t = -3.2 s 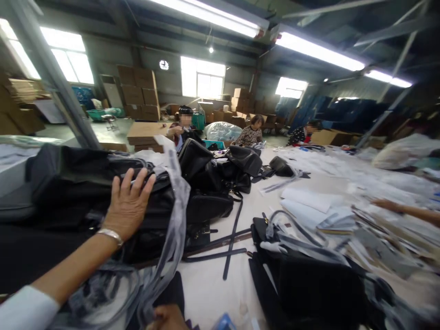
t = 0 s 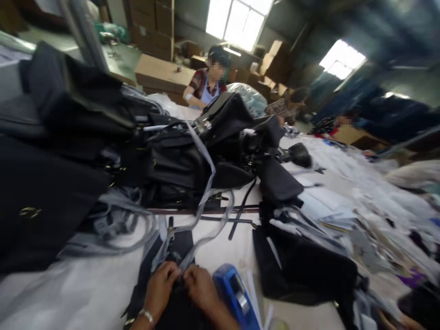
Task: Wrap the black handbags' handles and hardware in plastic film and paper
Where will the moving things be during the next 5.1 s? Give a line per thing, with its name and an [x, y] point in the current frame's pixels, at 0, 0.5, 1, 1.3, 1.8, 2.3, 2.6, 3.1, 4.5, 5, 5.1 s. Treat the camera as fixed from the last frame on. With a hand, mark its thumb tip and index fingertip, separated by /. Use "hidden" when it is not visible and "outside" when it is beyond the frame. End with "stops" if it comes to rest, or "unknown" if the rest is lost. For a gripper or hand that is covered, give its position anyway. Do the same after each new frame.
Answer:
black backpack with plastic-wrapped straps: [175, 301] [170, 321] [169, 325] [169, 316] [173, 287] [170, 305] [174, 306] [179, 310] [175, 273] [170, 315] [170, 314]
left hand: [180, 271]/[180, 277] [176, 272]/[175, 279] [174, 271]/[175, 279] [176, 267]/[174, 279] [178, 266]/[176, 274] [204, 260]/[199, 256] [197, 238]/[199, 246] [196, 256]/[198, 265] [193, 254]/[196, 259] [187, 230]/[194, 237] [187, 229]/[195, 234]
right hand: [199, 266]/[200, 261] [182, 267]/[183, 267] [184, 278]/[179, 277] [180, 284]/[174, 281] [186, 245]/[182, 248] [184, 266]/[178, 272] [193, 264]/[186, 274] [192, 266]/[185, 267] unknown

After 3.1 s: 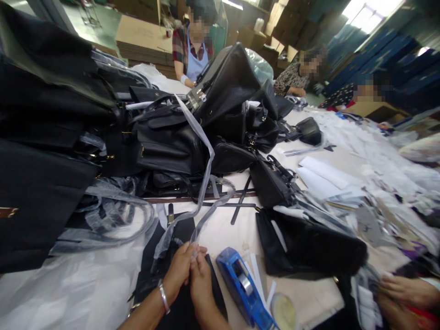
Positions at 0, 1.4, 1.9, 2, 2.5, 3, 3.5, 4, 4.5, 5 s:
black backpack with plastic-wrapped straps: [180, 303] [175, 266] [170, 309] [170, 308] [173, 302] [176, 298] [177, 292] [178, 300] [179, 300] [177, 297]
left hand: [197, 248]/[200, 255] [193, 246]/[198, 249] [184, 223]/[193, 229] [184, 222]/[193, 226] [183, 220]/[190, 225] [197, 229]/[199, 238] [181, 253]/[188, 255] [174, 256]/[179, 259] [171, 265]/[179, 262] [166, 261]/[171, 263]

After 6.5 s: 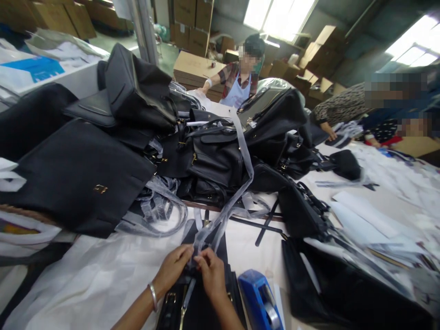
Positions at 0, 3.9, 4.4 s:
black backpack with plastic-wrapped straps: [197, 303] hidden [221, 312]

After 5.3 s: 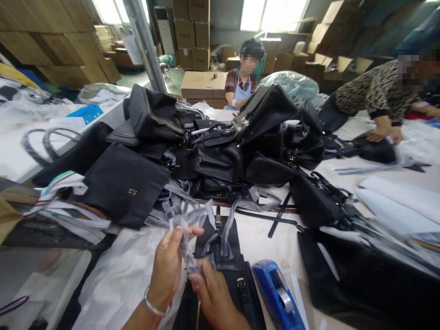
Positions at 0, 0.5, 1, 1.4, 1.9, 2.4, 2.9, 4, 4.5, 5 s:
black backpack with plastic-wrapped straps: [223, 280] [218, 281] [219, 282] [217, 284] [220, 279] [221, 282] [219, 286] [211, 315] [197, 320] outside
left hand: [183, 230]/[192, 233] [181, 194]/[189, 197] [219, 210]/[218, 218] [230, 216]/[226, 221] [227, 218]/[224, 222] [226, 223]/[224, 229] [235, 223]/[235, 230] outside/[184, 300] outside outside
right hand: [196, 277]/[193, 279] [211, 255]/[204, 251] [229, 227]/[230, 235] [224, 238]/[220, 242] [224, 238]/[220, 244] [223, 238]/[219, 241] [227, 258]/[226, 254] [251, 236]/[270, 227] [207, 313]/[203, 307] [215, 314]/[214, 306]

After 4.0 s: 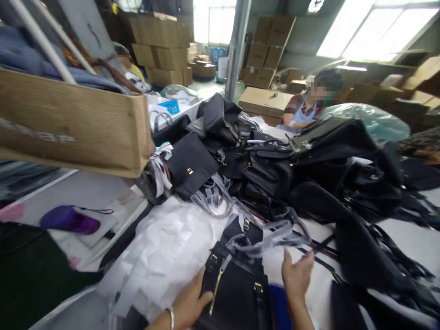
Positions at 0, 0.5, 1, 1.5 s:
black backpack with plastic-wrapped straps: [235, 289] [221, 286] [220, 299] [222, 305]
left hand: [209, 296]/[209, 269] [179, 281]/[183, 288] [181, 286]/[176, 292] [169, 283]/[167, 290]
right hand: [284, 248]/[305, 250] [226, 290]/[222, 284] [238, 290]/[235, 286] [251, 293]/[250, 283]

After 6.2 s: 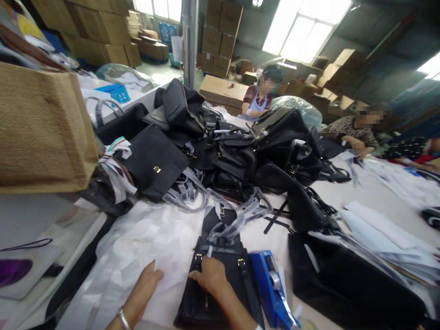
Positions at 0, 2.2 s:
white wrapping paper strip: [161, 273] [210, 270]
left hand: [167, 273]/[171, 258] [204, 277]/[217, 269]

